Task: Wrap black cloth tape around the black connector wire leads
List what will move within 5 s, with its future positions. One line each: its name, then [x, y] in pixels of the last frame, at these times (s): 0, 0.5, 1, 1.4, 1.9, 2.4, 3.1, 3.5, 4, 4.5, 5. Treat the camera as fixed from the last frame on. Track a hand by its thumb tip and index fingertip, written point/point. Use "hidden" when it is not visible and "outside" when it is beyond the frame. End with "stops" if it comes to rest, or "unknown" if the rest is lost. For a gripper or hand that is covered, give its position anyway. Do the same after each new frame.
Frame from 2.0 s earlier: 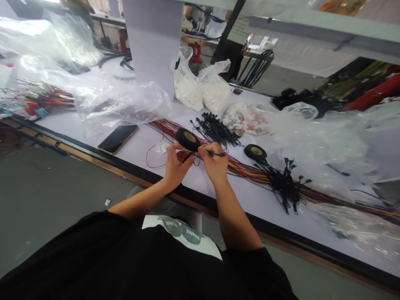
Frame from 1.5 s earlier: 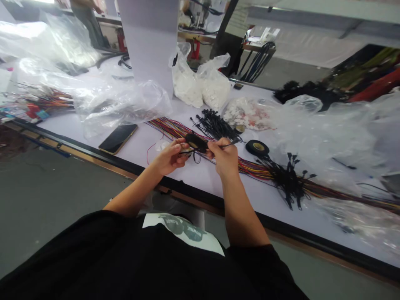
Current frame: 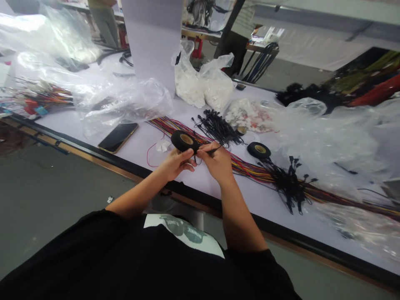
large black cloth tape roll: [184, 141] [204, 177] [188, 143] [187, 146] [192, 144] [191, 143] [200, 174] [195, 158] [189, 146] [190, 164] [193, 159]
black connector wire lead: [205, 151] [209, 152] [208, 150] [213, 150] [215, 148] [216, 146] [224, 145] [223, 146] [214, 143] [204, 145] [198, 143]
left hand: [196, 146]/[192, 150] [196, 181]/[195, 158] [196, 156]/[194, 156] [189, 138]/[194, 148] [197, 164]/[189, 153] [198, 156]/[192, 156] [198, 183]/[196, 159] [194, 160]/[191, 156] [188, 155]/[189, 155] [187, 158]/[188, 160] [186, 159]/[188, 161]
right hand: [197, 149]/[202, 153] [199, 148]/[207, 154] [194, 148]/[200, 151] [193, 152]/[201, 156] [198, 146]/[209, 154] [196, 147]/[201, 150] [199, 147]/[205, 154] [199, 146]/[203, 154] [191, 152]/[191, 151] [188, 164]/[180, 149] [189, 161]/[184, 160]

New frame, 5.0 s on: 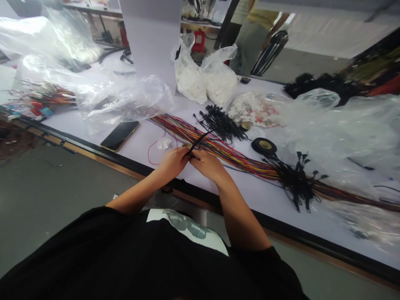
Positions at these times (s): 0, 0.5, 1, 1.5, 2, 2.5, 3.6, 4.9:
large black cloth tape roll: [194, 156] [194, 155] [196, 154] [196, 150] [193, 141] [189, 144] [198, 153] [198, 153]
black connector wire lead: [199, 140] [197, 139] [192, 135] [193, 138] [182, 126] [187, 135] [201, 141] [270, 177]
left hand: [187, 156]/[189, 158] [188, 155]/[187, 158] [192, 156]/[183, 154] [188, 156]/[184, 158] [180, 149]/[177, 152] [176, 149]/[176, 153] [188, 163]/[187, 160] [197, 163]/[202, 161]
right hand: [190, 158]/[185, 157] [192, 157]/[189, 154] [188, 155]/[186, 152] [189, 156]/[188, 153] [182, 147]/[182, 146] [179, 151]/[178, 150] [190, 145]/[192, 151] [266, 170]/[275, 186]

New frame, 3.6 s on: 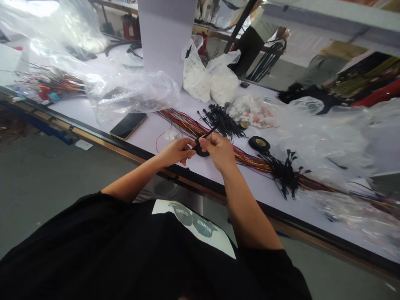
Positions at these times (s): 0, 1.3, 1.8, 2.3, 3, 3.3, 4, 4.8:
large black cloth tape roll: [202, 147] [202, 147] [202, 147] [202, 146] [203, 145] [203, 145] [195, 152] [203, 142]
black connector wire lead: [209, 133] [267, 168] hidden hidden hidden hidden hidden hidden
black connector wire lead: hidden hidden hidden [208, 111] [202, 154] [197, 154] [182, 148] [196, 158]
left hand: [196, 153]/[195, 150] [202, 155]/[206, 154] [194, 118]/[197, 117] [210, 114]/[206, 112] [187, 164]/[185, 159] [197, 157]/[193, 158] [184, 147]/[186, 146] [196, 157]/[190, 158]
right hand: [200, 136]/[200, 142] [264, 162]/[270, 176] [288, 176]/[290, 186] [199, 156]/[197, 147] [227, 144]/[224, 148] [206, 152]/[204, 143] [194, 163]/[193, 156] [198, 156]/[191, 152]

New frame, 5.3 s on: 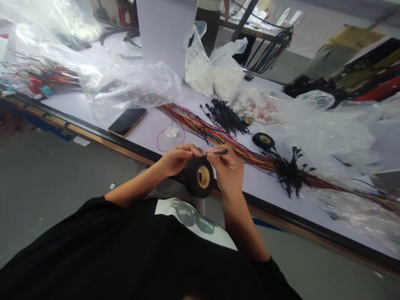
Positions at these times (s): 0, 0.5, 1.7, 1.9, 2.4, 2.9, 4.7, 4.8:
large black cloth tape roll: [199, 177] [199, 137] [192, 141] [189, 154] [200, 137] [190, 141] [200, 171] [206, 154]
black connector wire lead: [207, 154] [207, 154] [208, 155] [215, 151] [215, 148] [218, 153] [228, 155] [228, 158]
left hand: [200, 154]/[197, 156] [205, 149]/[197, 148] [197, 136]/[201, 150] [193, 176]/[198, 152] [202, 153]/[196, 156] [193, 147]/[198, 150] [203, 162]/[203, 155] [205, 161]/[200, 154]
right hand: [207, 152]/[203, 153] [205, 149]/[206, 151] [205, 151]/[207, 155] [209, 145]/[214, 154] [201, 152]/[207, 149] [208, 147]/[216, 153] [212, 149]/[216, 157] [209, 151]/[214, 159]

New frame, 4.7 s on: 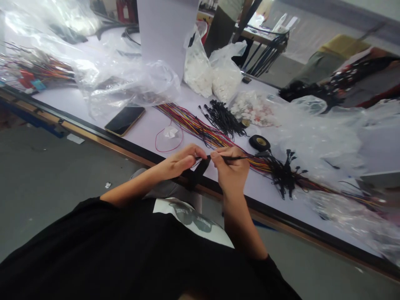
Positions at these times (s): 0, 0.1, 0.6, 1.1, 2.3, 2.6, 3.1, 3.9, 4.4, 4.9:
large black cloth tape roll: [199, 172] [205, 156] [198, 142] [197, 179] [189, 146] [192, 154] [203, 164] [200, 148] [196, 145] [198, 184]
black connector wire lead: [227, 157] [227, 160] [225, 158] [229, 155] [232, 160] [237, 159] [234, 164] [232, 167] [228, 170] [231, 164]
left hand: [203, 164]/[203, 157] [204, 162]/[199, 155] [202, 151]/[196, 151] [187, 192]/[202, 162] [186, 153]/[197, 151] [196, 183]/[203, 149] [205, 160]/[200, 156] [202, 157]/[194, 159] [199, 157]/[194, 155] [201, 170]/[198, 173]
right hand: [211, 151]/[215, 159] [208, 153]/[213, 161] [205, 152]/[207, 156] [207, 149]/[212, 160] [212, 153]/[215, 162] [213, 152]/[216, 162] [209, 153]/[213, 163] [205, 155]/[206, 159] [205, 152]/[205, 158] [209, 164]/[209, 165]

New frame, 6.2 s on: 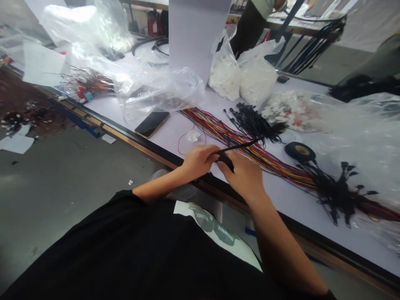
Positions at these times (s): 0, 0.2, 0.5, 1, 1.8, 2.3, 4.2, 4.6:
large black cloth tape roll: [226, 161] [223, 160] [225, 157] [222, 162] [228, 163] [264, 158] [360, 204] [290, 176]
black connector wire lead: [239, 146] [227, 136] [213, 136] [214, 139] [228, 145] [238, 141] hidden hidden
left hand: [216, 156]/[218, 157] [218, 156]/[216, 157] [222, 164]/[213, 163] [214, 164]/[214, 165] [213, 162]/[212, 167] [231, 170]/[229, 173] [208, 120]/[209, 119] [199, 125]/[199, 127]
right hand: [219, 160]/[216, 152] [220, 160]/[215, 150] [220, 163]/[213, 150] [220, 162]/[215, 156] [221, 163]/[219, 163] [257, 154]/[253, 153] [342, 194]/[338, 193] [276, 171]/[272, 169]

